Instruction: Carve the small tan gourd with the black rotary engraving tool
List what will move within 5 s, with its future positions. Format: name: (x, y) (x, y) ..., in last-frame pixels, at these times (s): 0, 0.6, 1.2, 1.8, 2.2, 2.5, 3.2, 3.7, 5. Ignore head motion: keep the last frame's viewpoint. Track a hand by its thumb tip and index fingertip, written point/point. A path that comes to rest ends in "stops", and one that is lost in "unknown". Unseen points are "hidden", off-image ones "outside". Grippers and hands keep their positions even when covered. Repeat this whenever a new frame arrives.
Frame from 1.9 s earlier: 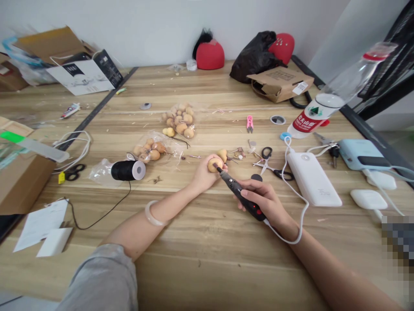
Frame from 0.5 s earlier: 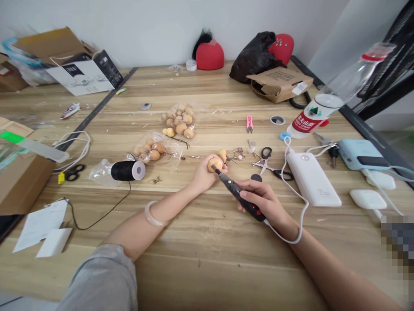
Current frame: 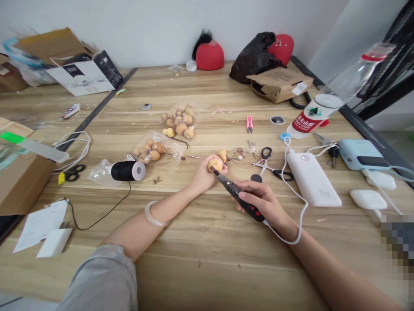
black rotary engraving tool: (240, 196) (243, 192) (243, 193) (242, 194) (240, 196) (240, 196) (246, 187) (246, 187) (243, 191)
right hand: (238, 194)/(232, 188) (240, 189)/(234, 184) (240, 190)/(234, 184) (240, 191)/(234, 185) (239, 194)/(231, 187) (239, 192)/(232, 186) (244, 183)/(239, 177) (245, 182)/(239, 177) (241, 189)/(237, 180)

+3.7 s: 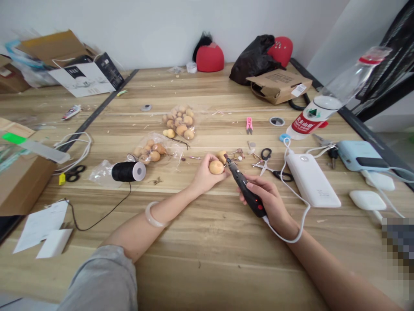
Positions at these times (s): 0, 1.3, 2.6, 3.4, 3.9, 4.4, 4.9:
black rotary engraving tool: (246, 188) (243, 192) stops
right hand: (245, 183)/(239, 178) (241, 190)/(237, 181) (240, 189)/(234, 184) stops

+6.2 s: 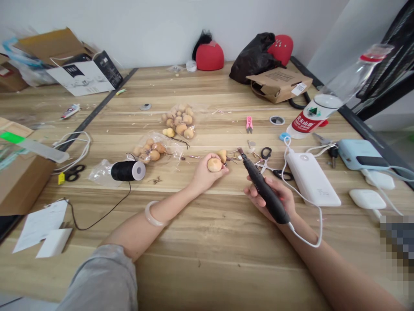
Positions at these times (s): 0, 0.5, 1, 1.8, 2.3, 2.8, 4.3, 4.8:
black rotary engraving tool: (264, 190) (257, 194) (251, 198) (248, 198) stops
right hand: (262, 178)/(248, 180) (253, 180)/(249, 190) (246, 186)/(244, 192) (242, 187)/(240, 193) stops

